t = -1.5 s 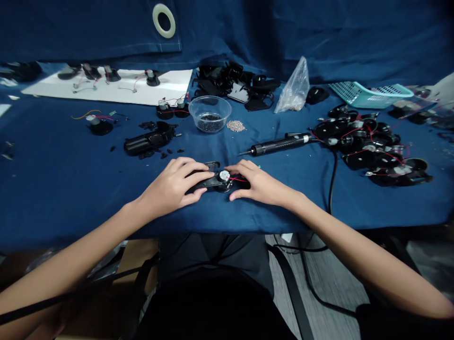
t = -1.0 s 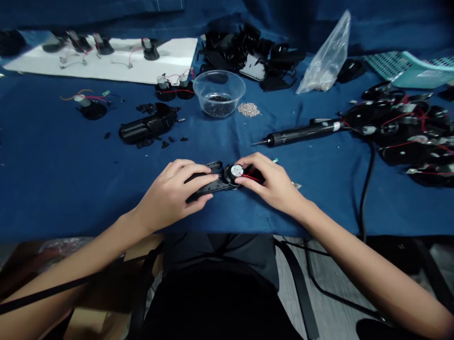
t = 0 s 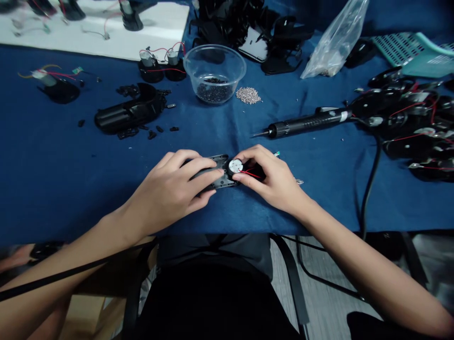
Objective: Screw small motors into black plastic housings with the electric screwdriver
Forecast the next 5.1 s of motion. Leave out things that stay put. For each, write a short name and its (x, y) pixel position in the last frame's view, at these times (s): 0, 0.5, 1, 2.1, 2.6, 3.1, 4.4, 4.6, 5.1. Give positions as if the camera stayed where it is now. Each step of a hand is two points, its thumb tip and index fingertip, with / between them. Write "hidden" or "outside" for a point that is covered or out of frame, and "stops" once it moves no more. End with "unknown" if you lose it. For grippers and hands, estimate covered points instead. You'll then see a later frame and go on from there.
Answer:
black oblong plastic housing: (214, 174) (217, 174) (217, 175) (226, 180) (224, 175) (229, 173) (236, 169) stops
small motor with black mount and red wires: (236, 168) (235, 169) (234, 169) (235, 180) (199, 170) (207, 173) (214, 168) (215, 169) (214, 173)
black corded electric screwdriver: (306, 124) (306, 124) (306, 124) (306, 123) (318, 113) (362, 93) (311, 104) stops
left hand: (208, 188)/(223, 174) (209, 189)/(222, 175) (209, 191)/(222, 174) (236, 177)/(250, 176) (214, 169)/(196, 166) (219, 195)/(215, 155) (218, 188)/(222, 157) (219, 188)/(223, 159) (229, 196)/(231, 150)
right hand: (235, 176)/(235, 164) (229, 196)/(222, 156) (230, 194)/(223, 156) (305, 120)/(295, 132) (321, 102)/(311, 114) (390, 73)/(352, 91) (331, 82)/(306, 102) stops

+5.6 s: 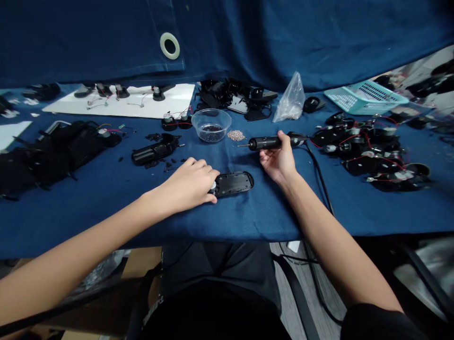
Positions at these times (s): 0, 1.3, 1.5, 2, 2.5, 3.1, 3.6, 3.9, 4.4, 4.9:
small motor with black mount and red wires: (213, 187) (215, 178) stops
black corded electric screwdriver: (275, 143) (277, 139) (276, 140) (276, 140) (274, 141) (269, 142) (268, 142) (267, 142) (267, 146) (262, 151)
tiny black screw: hidden hidden hidden (219, 122) (238, 145) (240, 147) (239, 145) (232, 149) (228, 150) (223, 157)
left hand: (217, 200)/(216, 178) (210, 136)/(211, 138) (213, 129)/(213, 131) (216, 121)/(214, 121) (233, 145)/(237, 146) (237, 148)/(237, 147) (239, 149)/(236, 148) (242, 157)/(239, 140) (225, 184)/(224, 166) (218, 195)/(220, 172)
right hand: (281, 130)/(270, 143) (285, 129)/(273, 141) (284, 129)/(272, 141) (284, 128)/(273, 141) (280, 129)/(271, 142) (276, 130)/(267, 144) (274, 130)/(265, 143) (273, 130)/(264, 143) (266, 138)/(256, 148) (261, 144)/(252, 160)

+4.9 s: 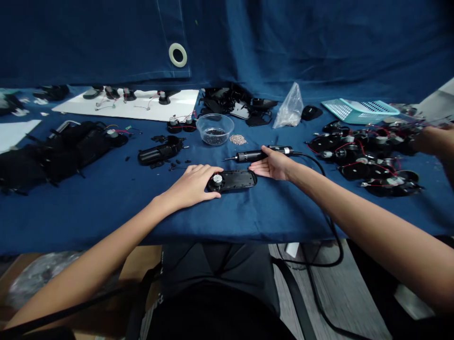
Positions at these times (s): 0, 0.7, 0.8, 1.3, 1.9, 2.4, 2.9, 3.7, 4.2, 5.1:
left hand: (221, 194)/(223, 172) (225, 197)/(224, 163) (226, 196)/(225, 169) (222, 195)/(220, 177) (220, 197)/(217, 178) stops
right hand: (262, 148)/(252, 163) (236, 193)/(225, 182) (236, 192)/(225, 182) (236, 192)/(225, 182) (236, 192)/(225, 182) (235, 193)/(225, 183) (235, 193)/(225, 183) (238, 189)/(224, 183) stops

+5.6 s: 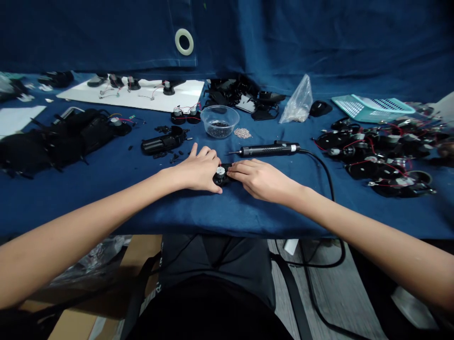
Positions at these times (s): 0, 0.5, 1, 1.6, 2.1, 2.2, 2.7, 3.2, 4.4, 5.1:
black oblong plastic housing: (231, 177) (233, 174) (232, 175) (242, 166) (244, 167) stops
small motor with black mount and red wires: (221, 172) (221, 172) (220, 173) (230, 164) stops
black corded electric screwdriver: (268, 150) (265, 151) (264, 145) (329, 87) (267, 87) (258, 90) (262, 106) (254, 107) (246, 109) (244, 113)
tiny black screw: (228, 154) (227, 156) (227, 157) (255, 130) (241, 147) (235, 151) hidden hidden hidden hidden
left hand: (224, 190)/(220, 166) (226, 185)/(224, 167) (226, 186)/(226, 165) (234, 178)/(234, 158) (234, 178)/(237, 159) (234, 178)/(236, 160) (235, 179)/(235, 161) (235, 179)/(234, 162) (236, 178)/(234, 161) (236, 179)/(235, 158)
right hand: (242, 181)/(227, 176) (263, 144)/(259, 149) (258, 138)/(258, 149) (324, 86)/(315, 88) (260, 78)/(267, 84) (247, 87)/(256, 93) (246, 106)/(255, 110) (236, 111)/(246, 114) (227, 122)/(238, 114) (228, 115)/(233, 128)

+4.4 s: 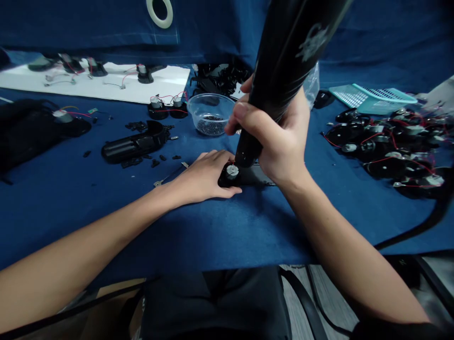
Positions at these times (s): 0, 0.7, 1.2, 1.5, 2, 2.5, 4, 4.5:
black corded electric screwdriver: (282, 66) (292, 66) (297, 64) (296, 66) (298, 66) (300, 67) (297, 73) (295, 75)
right hand: (234, 104)/(254, 89) (246, 79)/(248, 115) (254, 69)/(260, 115) (253, 70)/(257, 113) (261, 71)/(254, 105) (257, 73)/(254, 106) (254, 81)/(252, 112) (255, 75)/(253, 109)

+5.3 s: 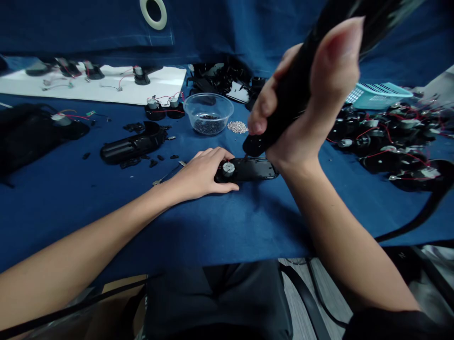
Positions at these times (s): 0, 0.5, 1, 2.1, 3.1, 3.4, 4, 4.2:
black oblong plastic housing: (246, 170) (246, 173) (239, 157) (229, 140) (234, 156) (239, 168) (240, 181) (239, 179)
small motor with black mount and red wires: (228, 169) (226, 169) (222, 143) hidden (218, 139) (227, 149) (228, 160) (227, 157)
black corded electric screwdriver: (323, 59) (340, 63) hidden (264, 140) stops
left hand: (239, 188)/(233, 163) (231, 189)/(235, 160) (224, 161)/(227, 135) (211, 139)/(206, 139) (221, 156)/(215, 131) (228, 169)/(230, 139) (226, 177)/(229, 150) (224, 174)/(227, 148)

